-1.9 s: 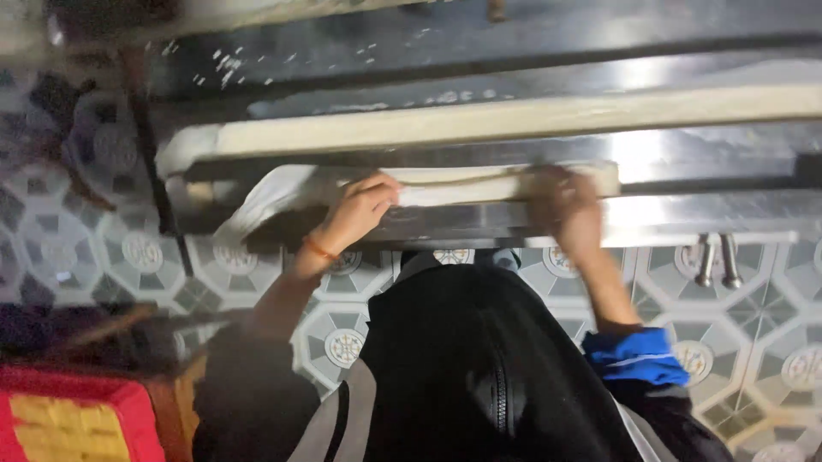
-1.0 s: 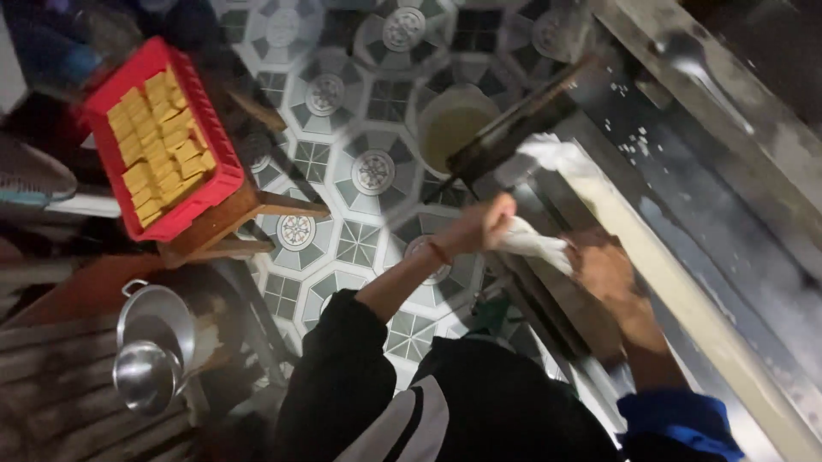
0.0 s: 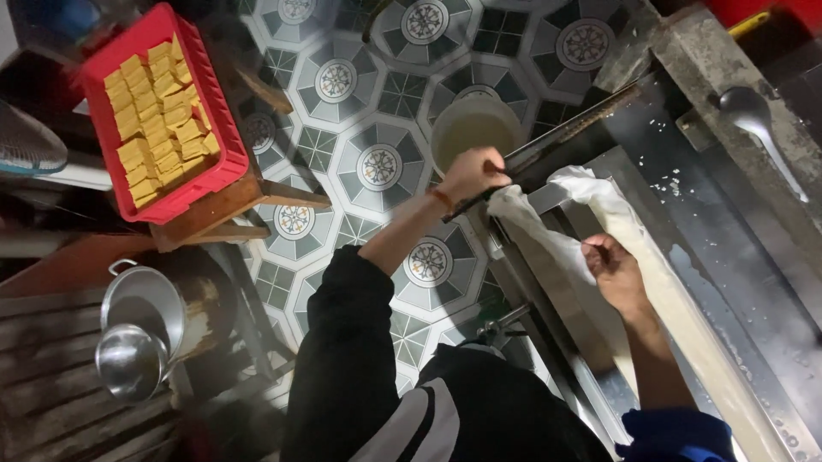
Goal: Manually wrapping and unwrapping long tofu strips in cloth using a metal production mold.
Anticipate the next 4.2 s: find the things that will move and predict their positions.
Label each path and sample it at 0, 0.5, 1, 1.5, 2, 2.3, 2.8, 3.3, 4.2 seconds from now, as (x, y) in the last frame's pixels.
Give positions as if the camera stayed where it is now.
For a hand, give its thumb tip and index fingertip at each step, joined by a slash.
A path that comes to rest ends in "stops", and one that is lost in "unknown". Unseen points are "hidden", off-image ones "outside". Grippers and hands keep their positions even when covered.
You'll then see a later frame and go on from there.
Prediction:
white wrapping cloth: (584, 276) (589, 287) (572, 311) (587, 308) (556, 257) (585, 260) (604, 278) (630, 404) (612, 415)
left hand: (512, 184)/(507, 168) (537, 221)/(540, 213) (504, 173)/(503, 164) (561, 209)/(576, 170) (605, 324)/(598, 278) (597, 301)/(602, 279) (603, 302)/(587, 298) (605, 368)/(618, 330) outside
right hand: (586, 247)/(585, 242) (586, 232)/(582, 221) (561, 220)/(560, 220) (566, 232)/(555, 225) (619, 308)/(614, 282) (651, 335)/(645, 323) (676, 358)/(678, 356) outside outside

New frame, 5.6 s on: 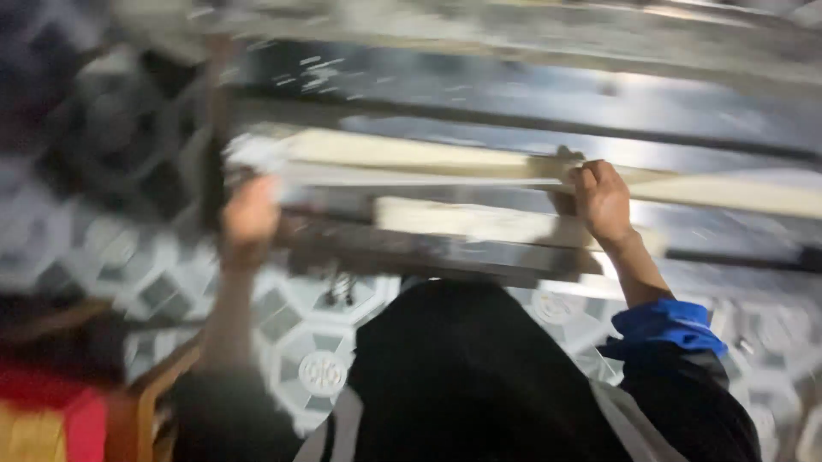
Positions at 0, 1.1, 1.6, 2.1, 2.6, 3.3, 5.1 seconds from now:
white wrapping cloth: (514, 171) (508, 201) (479, 194) (487, 192) (493, 193) (513, 211) (505, 232)
left hand: (268, 199)/(270, 186) (246, 175)/(233, 165) (274, 166)/(271, 168) (245, 118)/(243, 119) (243, 159)/(228, 155) (212, 124)/(219, 126) unknown

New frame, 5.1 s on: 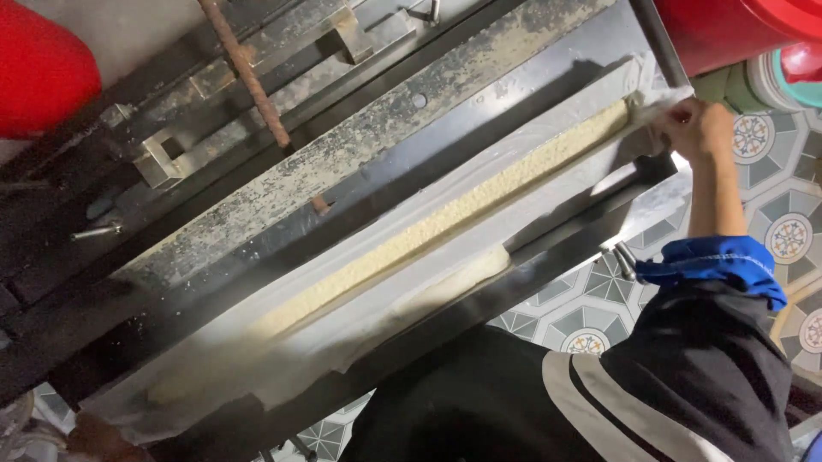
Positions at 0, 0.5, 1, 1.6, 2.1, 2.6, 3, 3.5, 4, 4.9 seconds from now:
white wrapping cloth: (417, 267) (414, 258) (379, 278) (295, 344) (331, 394) (383, 332) (291, 429) outside (293, 439) (397, 256)
long pale tofu strip: (417, 235) (417, 235) (417, 235) (367, 246) (455, 201) (432, 213) (412, 234) stops
right hand: (664, 117)/(670, 113) (666, 90)/(677, 82) unknown

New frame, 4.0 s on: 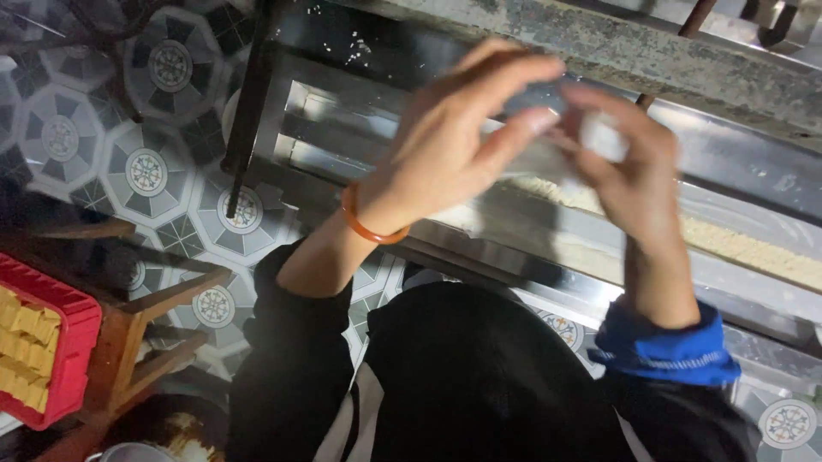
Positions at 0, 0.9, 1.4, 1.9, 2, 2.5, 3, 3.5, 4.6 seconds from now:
white wrapping cloth: (610, 225) (624, 212) (669, 253) (533, 201) (534, 210) (545, 207) (563, 219) (600, 238) (683, 198)
left hand: (533, 108)/(548, 70) (546, 228)/(552, 186) (439, 167)/(409, 153) (429, 136)/(432, 120) (451, 139)/(448, 129) (460, 126)/(459, 118) (448, 110)/(454, 113) (433, 95)/(441, 92) outside
right hand: (564, 139)/(573, 93) (650, 206)/(659, 205) (569, 212)/(576, 156) (537, 157)/(533, 149) (538, 147)/(540, 137) (555, 163)/(565, 169) (625, 193)/(629, 199) (770, 214)/(767, 210) outside

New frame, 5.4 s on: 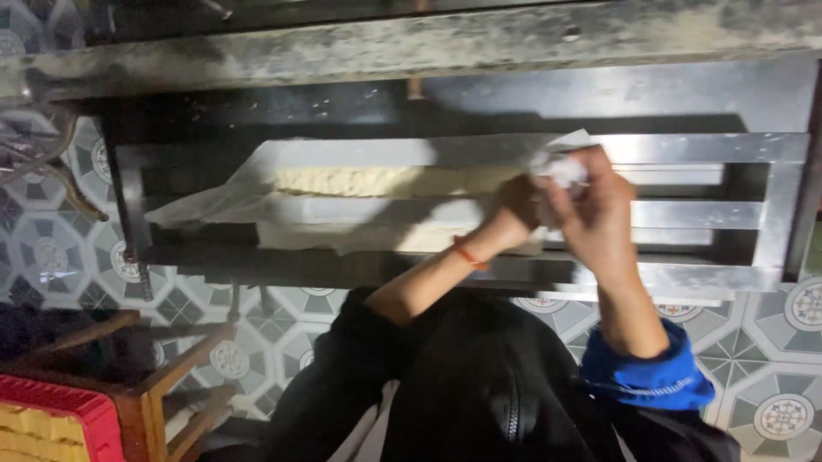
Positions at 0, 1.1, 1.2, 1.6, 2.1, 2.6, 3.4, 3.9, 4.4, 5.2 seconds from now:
white wrapping cloth: (411, 209) (440, 212) (440, 212) (434, 210) (423, 202) (442, 203) (429, 157) (410, 218) (422, 217) (424, 206)
left hand: (563, 197)/(564, 181) (414, 220)/(415, 180) (400, 201)/(406, 173) (309, 141)/(312, 145) (302, 214)/(325, 212) (313, 220)/(316, 220) (268, 158)/(272, 147) (288, 228)/(283, 222) (246, 196)/(251, 192) (253, 214)/(256, 210)
right hand: (549, 180)/(565, 164) (531, 196)/(531, 173) (523, 175)/(519, 151) (535, 130)/(525, 127) (533, 222)/(530, 219) (353, 233)/(353, 186) (612, 143)/(627, 142) (485, 217)/(482, 207) (371, 209)/(376, 208) (602, 203)/(597, 196)

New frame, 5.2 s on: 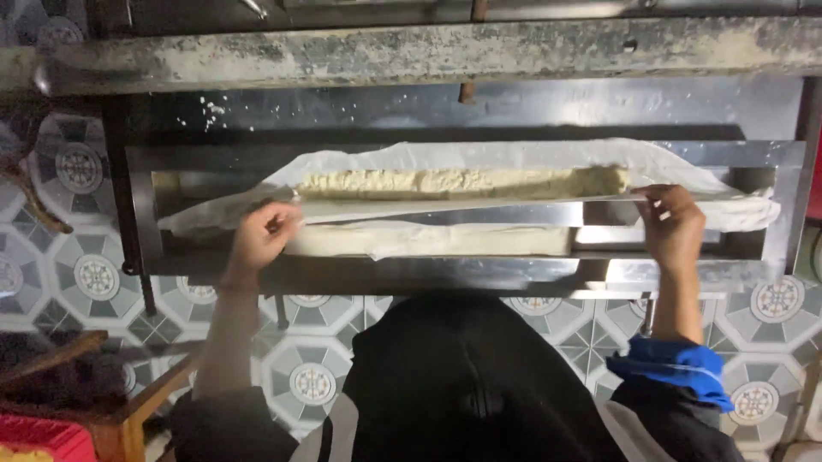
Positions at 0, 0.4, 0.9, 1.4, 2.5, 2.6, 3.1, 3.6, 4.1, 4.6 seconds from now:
white wrapping cloth: (469, 205) (463, 166) (467, 168) (471, 169) (468, 165) (470, 164) (467, 168) (464, 216) (471, 205) (456, 198)
left hand: (294, 216)/(296, 212) (292, 143)/(288, 149) (297, 142)/(295, 143) (294, 147)/(292, 146) (299, 149)/(295, 151) (298, 148)/(295, 150) (293, 144)/(291, 146) (286, 244)/(279, 238) (387, 149)/(379, 150) (391, 207)/(421, 185)
right hand: (640, 199)/(637, 193) (623, 133)/(621, 124) (407, 226)/(398, 190) (500, 232)/(492, 186) (597, 178)/(605, 165) (595, 174)/(600, 168) (632, 155)/(633, 148) (646, 236)/(649, 228) (496, 134)/(497, 128) (492, 212)/(472, 195)

